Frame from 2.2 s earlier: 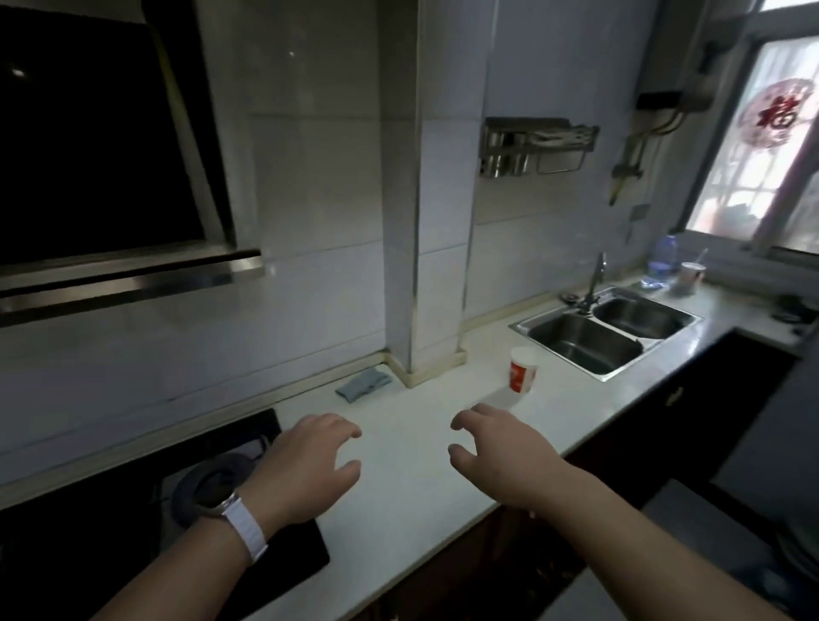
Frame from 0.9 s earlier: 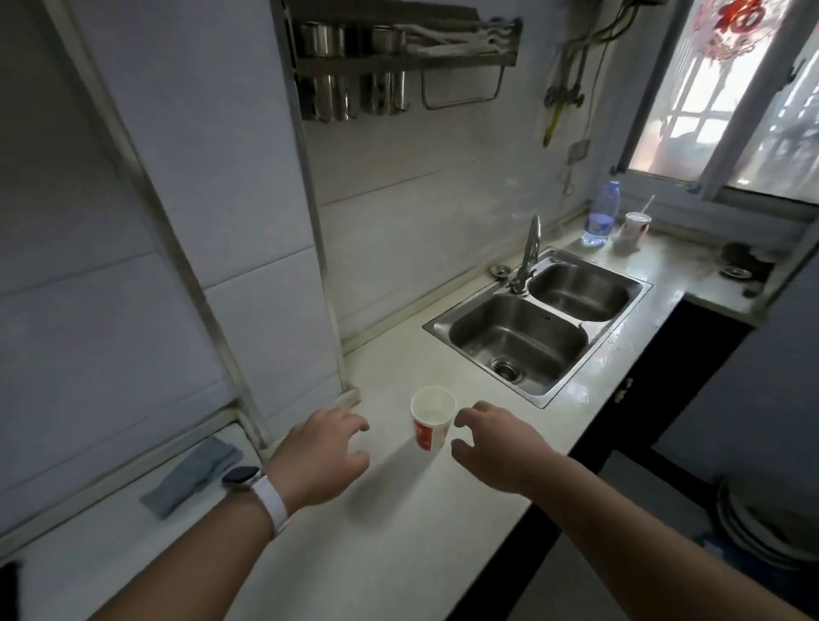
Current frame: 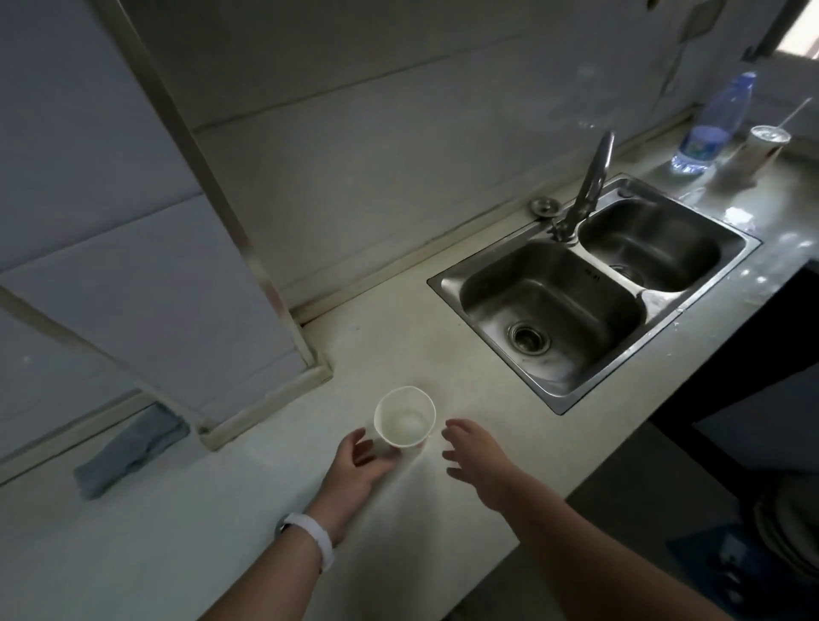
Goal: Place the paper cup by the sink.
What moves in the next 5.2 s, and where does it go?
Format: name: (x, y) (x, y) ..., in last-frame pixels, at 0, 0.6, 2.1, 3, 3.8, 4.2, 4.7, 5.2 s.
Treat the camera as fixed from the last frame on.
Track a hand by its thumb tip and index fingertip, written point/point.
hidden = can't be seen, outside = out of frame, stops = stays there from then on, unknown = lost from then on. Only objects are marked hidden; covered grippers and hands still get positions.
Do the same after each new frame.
red and white paper cup: (404, 420) (405, 423) outside outside outside outside (796, 103) (750, 144)
left hand: (396, 461)/(369, 432) (415, 458)/(397, 417) outside outside outside (808, 132)/(789, 115) (772, 146)/(756, 132) (737, 183)/(712, 174)
right hand: (445, 435)/(439, 429) (423, 413)/(416, 423) outside outside outside outside/(797, 133) (785, 123)/(767, 137) (746, 163)/(736, 168)

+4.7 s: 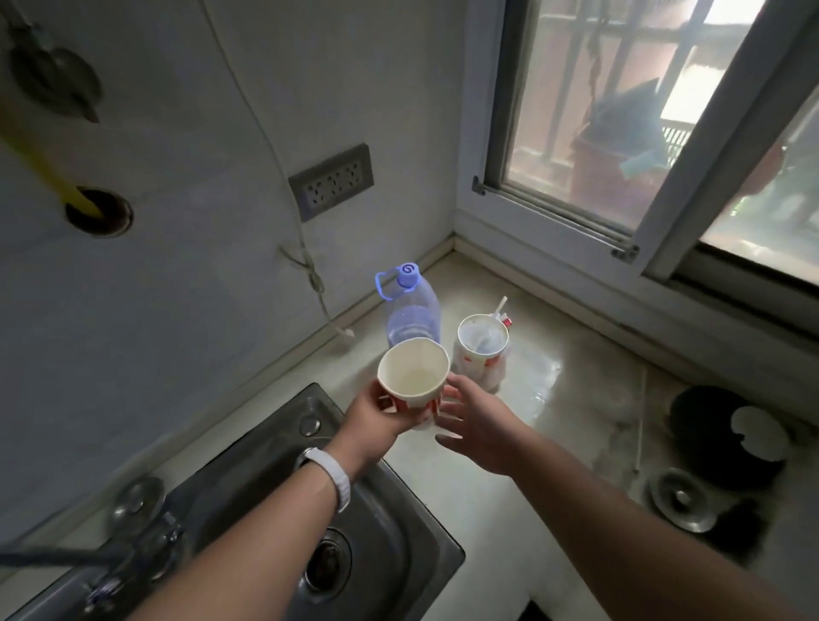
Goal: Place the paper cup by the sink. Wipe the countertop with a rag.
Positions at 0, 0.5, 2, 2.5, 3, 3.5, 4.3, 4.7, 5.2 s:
red and white paper cup: (413, 378) (411, 396) (291, 584) (291, 584) hidden hidden hidden hidden hidden
left hand: (427, 417)/(410, 384) (424, 440)/(405, 408) (202, 569)/(202, 484) outside unknown
right hand: (439, 378)/(428, 391) (434, 405)/(423, 411) (296, 499)/(307, 452) outside/(85, 603) outside unknown

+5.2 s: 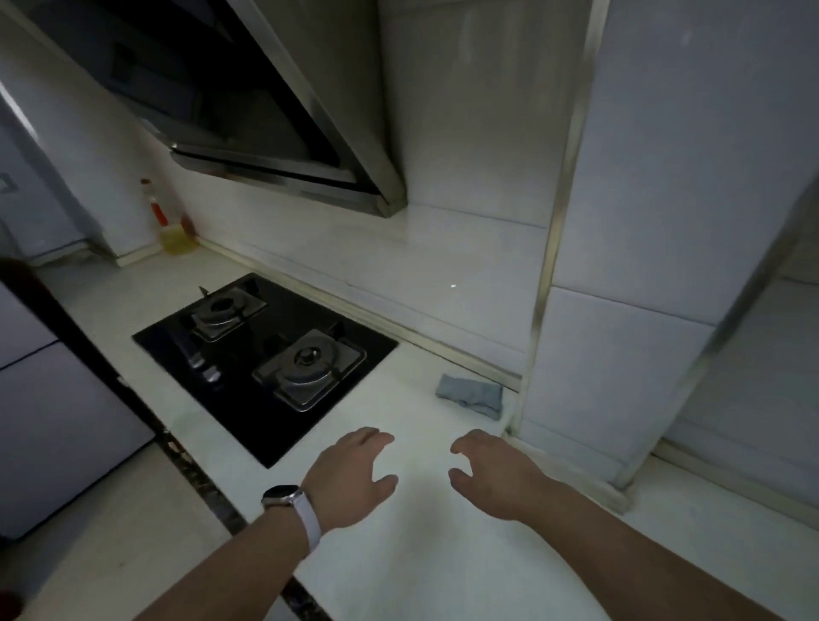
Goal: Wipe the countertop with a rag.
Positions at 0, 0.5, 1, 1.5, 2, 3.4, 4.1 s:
blue-gray rag: (470, 394) (470, 394) (470, 394) (470, 386) (448, 417) outside outside
left hand: (398, 472)/(391, 428) (421, 413)/(429, 388) (444, 406)/(460, 385) (454, 405)/(463, 396) (433, 433)/(445, 421) outside outside
right hand: (448, 466)/(449, 442) (455, 434)/(468, 410) (472, 409)/(473, 382) (475, 408)/(472, 391) (450, 435)/(449, 421) outside outside

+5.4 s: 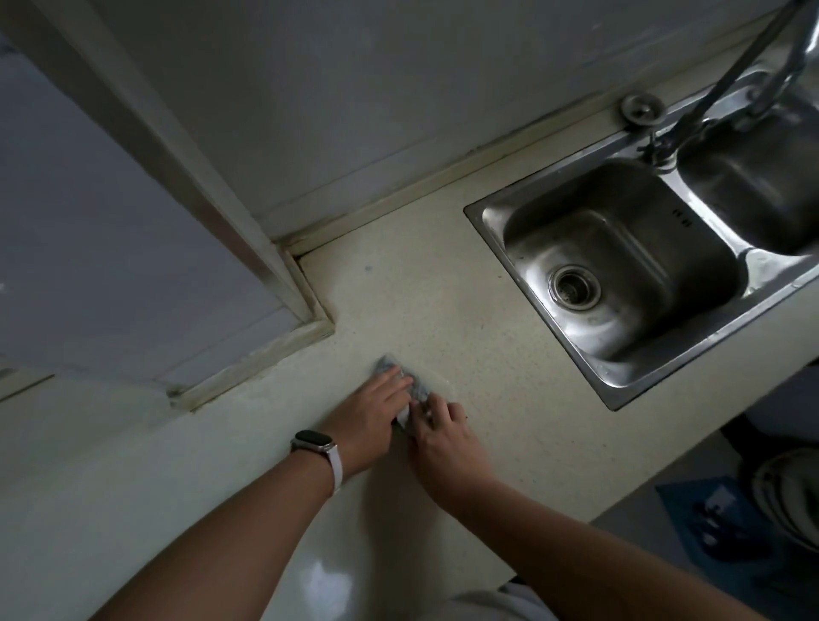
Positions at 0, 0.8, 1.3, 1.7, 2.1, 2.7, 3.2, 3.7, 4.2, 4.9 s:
blue-gray rag: (407, 389) (444, 364) (470, 347) (507, 324) (523, 315) (447, 357) (383, 457) (339, 532) (381, 465) (397, 313)
left hand: (381, 411)/(405, 396) (416, 375)/(437, 371) (447, 354)/(462, 355) (487, 331)/(497, 334) (496, 319)/(513, 319) (416, 383)/(440, 368) (358, 485)/(379, 465) (313, 577)/(334, 542) (362, 503)/(372, 474) (386, 334)/(390, 309)
right hand: (413, 445)/(417, 410) (437, 412)/(448, 379) (461, 393)/(475, 362) (501, 370)/(514, 341) (518, 358)/(528, 332) (454, 402)/(458, 379) (394, 518)/(395, 484) (352, 599)/(346, 560) (402, 514)/(391, 481) (416, 333)/(397, 315)

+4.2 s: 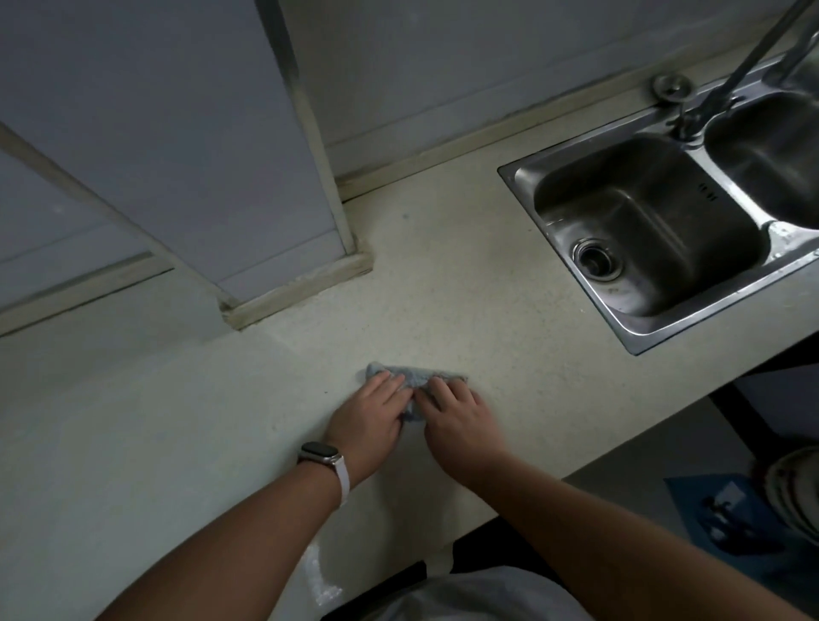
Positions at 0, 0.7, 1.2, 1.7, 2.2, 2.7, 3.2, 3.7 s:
blue-gray rag: (413, 385) (433, 253) (431, 274) (404, 394) (335, 496) (282, 494) (162, 395) (140, 304)
left hand: (395, 415)/(403, 397) (422, 272)/(425, 252) (417, 297)/(423, 271) (395, 434)/(397, 418) (331, 550)/(335, 521) (271, 542)/(282, 519) (142, 415)/(154, 389) (132, 324)/(136, 302)
right hand: (433, 427)/(421, 401) (450, 271)/(432, 256) (450, 292)/(430, 276) (426, 417)/(402, 393) (366, 521)/(334, 497) (315, 503)/(288, 485) (190, 390)/(171, 378) (158, 297)/(152, 291)

